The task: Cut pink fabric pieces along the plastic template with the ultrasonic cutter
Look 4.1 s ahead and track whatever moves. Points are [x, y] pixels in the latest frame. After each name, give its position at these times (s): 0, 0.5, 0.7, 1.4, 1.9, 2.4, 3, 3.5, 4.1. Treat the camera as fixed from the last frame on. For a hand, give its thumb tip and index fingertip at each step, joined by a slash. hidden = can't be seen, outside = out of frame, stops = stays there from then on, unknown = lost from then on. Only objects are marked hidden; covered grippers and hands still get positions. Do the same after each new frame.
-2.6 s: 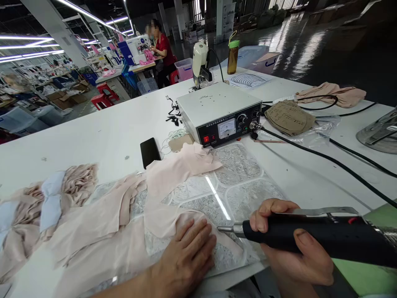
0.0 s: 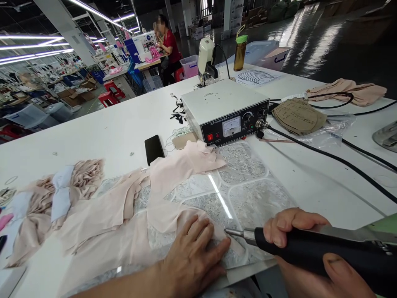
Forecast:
black handheld ultrasonic cutter: [324, 252] [323, 255] [320, 254] [306, 243] [299, 241] [293, 239] [286, 238] [281, 234] [277, 233]
right hand: [330, 250]/[300, 231] [325, 253]/[297, 235] [317, 250]/[297, 239] [299, 243]/[281, 227] [292, 239]/[276, 226] [279, 233]/[267, 224] [279, 232]/[267, 222] [270, 231]/[260, 221] [265, 228]/[256, 219]

